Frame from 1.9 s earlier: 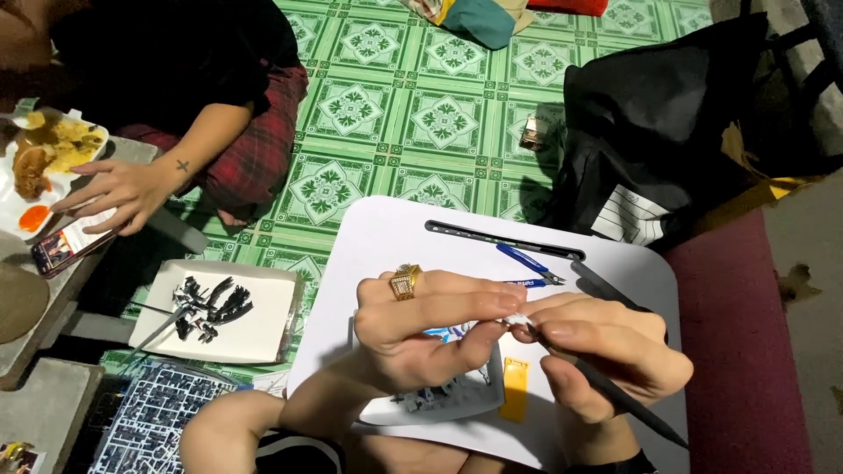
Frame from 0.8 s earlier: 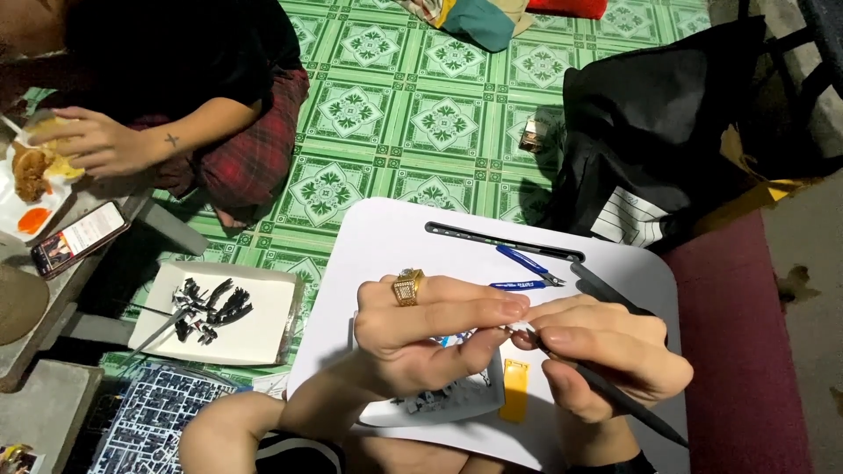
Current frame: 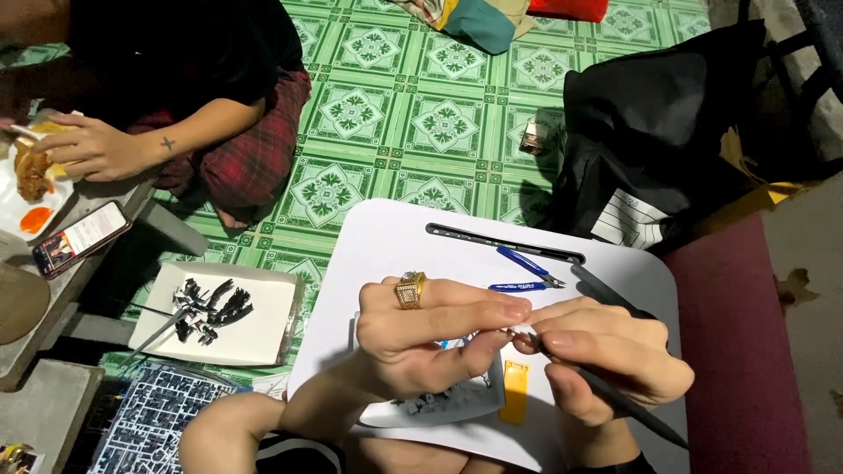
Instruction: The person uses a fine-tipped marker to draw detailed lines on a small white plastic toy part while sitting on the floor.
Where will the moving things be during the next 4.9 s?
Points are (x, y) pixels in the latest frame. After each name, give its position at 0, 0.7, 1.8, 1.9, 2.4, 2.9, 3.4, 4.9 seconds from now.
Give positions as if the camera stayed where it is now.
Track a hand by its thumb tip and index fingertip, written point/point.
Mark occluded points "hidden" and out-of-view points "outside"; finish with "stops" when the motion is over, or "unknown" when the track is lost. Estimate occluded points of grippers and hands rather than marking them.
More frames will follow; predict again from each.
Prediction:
black pen-shaped fine-tipped tool: (609, 392) (610, 392) (606, 407) stops
left hand: (501, 339)/(510, 317) (503, 337)/(511, 314) (501, 350)/(511, 332) stops
right hand: (550, 366)/(552, 337) (550, 364)/(554, 338) (548, 382)/(551, 355) (546, 381)/(550, 354) (546, 377)/(546, 351) (548, 383)/(550, 357) stops

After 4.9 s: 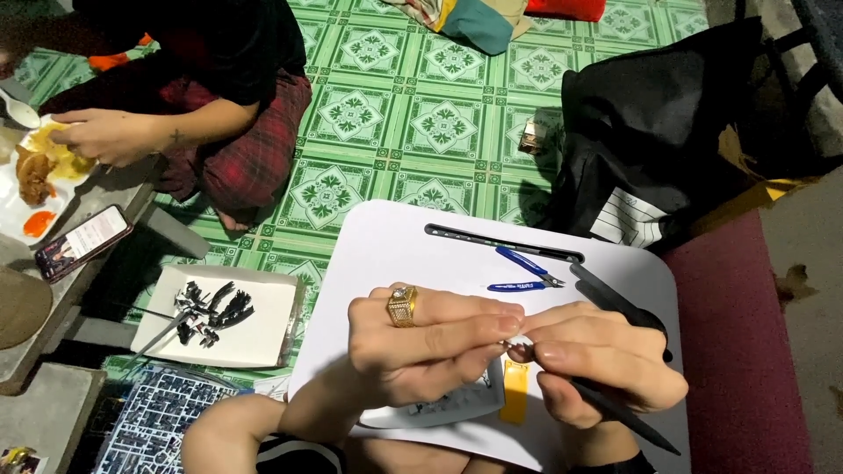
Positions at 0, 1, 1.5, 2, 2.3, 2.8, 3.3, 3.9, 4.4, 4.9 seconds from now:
black pen-shaped fine-tipped tool: (603, 400) (599, 374) (593, 376) (596, 377) (599, 377) (623, 386) (595, 378) (636, 374) (602, 399) (599, 399)
small white plastic toy part: (519, 340) (497, 326) (497, 327) (498, 327) (501, 326) (500, 324) (508, 323) (518, 323) (507, 333) (507, 335)
left hand: (498, 350)/(507, 331) (489, 338)/(484, 316) (484, 335)/(482, 316) (484, 340)/(484, 318) (485, 338)/(484, 316) (491, 346)/(478, 319) (511, 345)/(513, 331) (501, 345)/(489, 322) (501, 357)/(483, 332) (499, 359)/(485, 334)
right hand: (546, 380)/(545, 354) (551, 367)/(556, 338) (538, 366)/(544, 337) (534, 362)/(537, 330) (533, 355)/(539, 330) (592, 365)/(574, 335) (517, 339)/(524, 316) (600, 331)/(584, 312) (564, 385)/(567, 343) (552, 386)/(551, 353)

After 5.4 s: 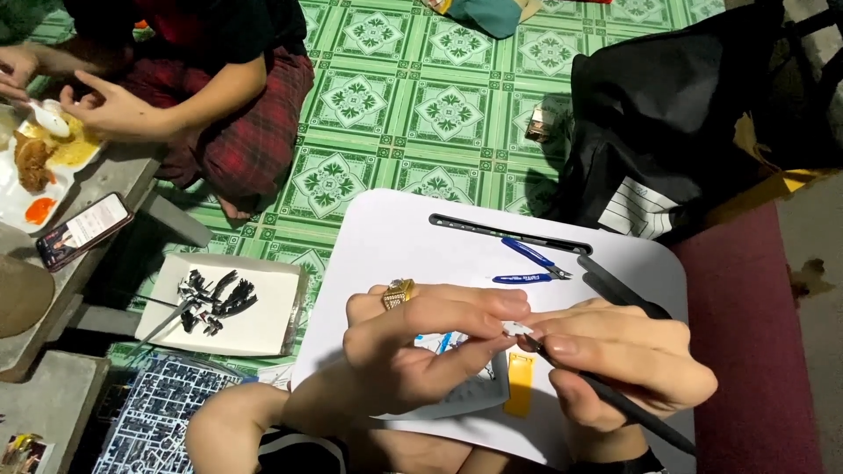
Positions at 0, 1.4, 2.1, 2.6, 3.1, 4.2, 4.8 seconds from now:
black pen-shaped fine-tipped tool: (607, 395) (618, 360) (618, 358) (617, 362) (616, 359) (620, 393) (604, 393)
small white plastic toy part: (516, 328) (527, 321) (528, 319) (521, 323) (527, 330) (520, 338) (528, 344)
left hand: (510, 349)/(492, 329) (511, 339)/(514, 326) (503, 353)/(511, 335) (518, 345)/(502, 337) (499, 348)/(498, 336) (512, 366)/(501, 350) (501, 366)/(505, 349)
right hand: (559, 375)/(559, 345) (538, 337)/(568, 312) (546, 330)/(568, 302) (539, 343)/(569, 326) (543, 346)/(571, 318) (578, 376)/(577, 342) (546, 358)/(562, 337)

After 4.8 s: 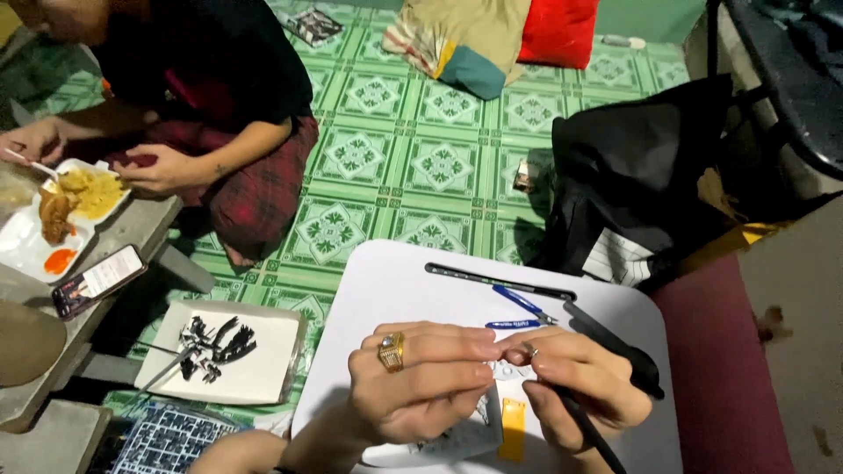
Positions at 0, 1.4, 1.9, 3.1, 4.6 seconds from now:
black pen-shaped fine-tipped tool: (577, 415) (608, 427) (581, 428) (572, 429) (574, 433)
small white plastic toy part: (510, 371) (498, 365) (497, 385) stops
left hand: (487, 390)/(489, 375) (480, 397)/(486, 381) (482, 399)/(489, 393) (493, 410)/(487, 396) (493, 420)/(484, 401)
right hand: (527, 384)/(540, 365) (581, 403)/(577, 363) (545, 421)/(529, 398) (521, 426)/(514, 400) (521, 429)/(515, 403)

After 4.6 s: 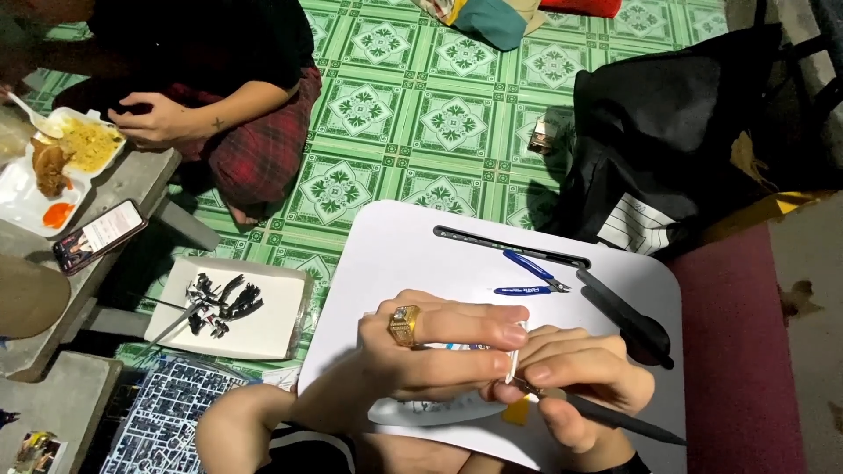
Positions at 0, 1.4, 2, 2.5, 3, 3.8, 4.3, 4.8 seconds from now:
black pen-shaped fine-tipped tool: (599, 412) (607, 419) (603, 400) (621, 402) (607, 416) stops
small white plastic toy part: (514, 363) (509, 355) (524, 330) (518, 337) (521, 350) stops
left hand: (511, 395)/(503, 375) (501, 379)/(501, 373) (519, 363)/(519, 349) (501, 351)/(498, 333) (510, 363)/(504, 346) (516, 365)/(507, 345) (518, 359)/(507, 344) (519, 377)/(506, 352)
right hand: (541, 405)/(534, 378) (571, 418)/(553, 380) (538, 344)/(559, 327) (570, 373)/(565, 344) (554, 402)/(552, 366) (541, 385)/(549, 356) (536, 379)/(544, 356) (536, 375)/(541, 357)

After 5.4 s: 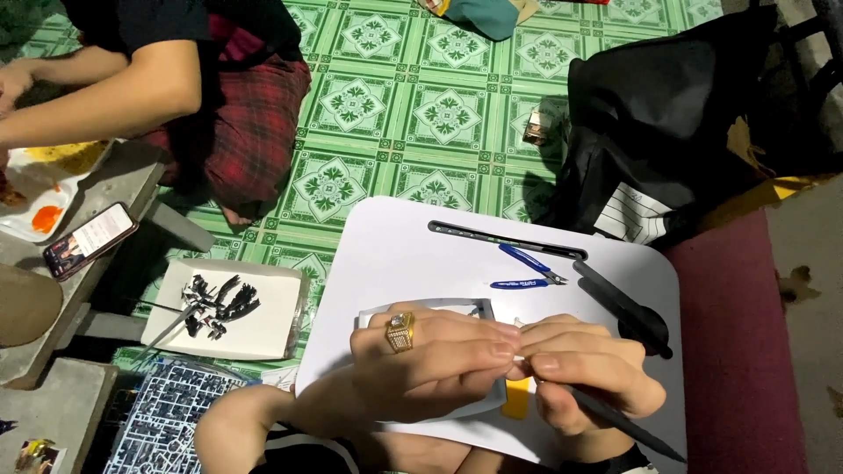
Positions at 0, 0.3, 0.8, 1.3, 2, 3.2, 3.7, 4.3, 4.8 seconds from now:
black pen-shaped fine-tipped tool: (603, 412) (605, 412) (607, 410) (606, 411) (605, 409) (604, 408) (607, 408) (606, 404) (642, 383)
left hand: (515, 378)/(501, 356) (514, 378)/(497, 357) (513, 380)/(498, 355) (518, 366)/(503, 348) (515, 372)/(499, 351) (513, 368)/(503, 354) (513, 378)/(497, 354) (513, 376)/(499, 353) (507, 359)/(501, 347)
right hand: (539, 386)/(543, 365) (538, 385)/(543, 365) (534, 377)/(537, 361) (545, 384)/(548, 365) (537, 376)/(539, 357) (543, 377)/(544, 361) (536, 374)/(539, 356) (537, 372)/(536, 358) (612, 378)/(589, 338)

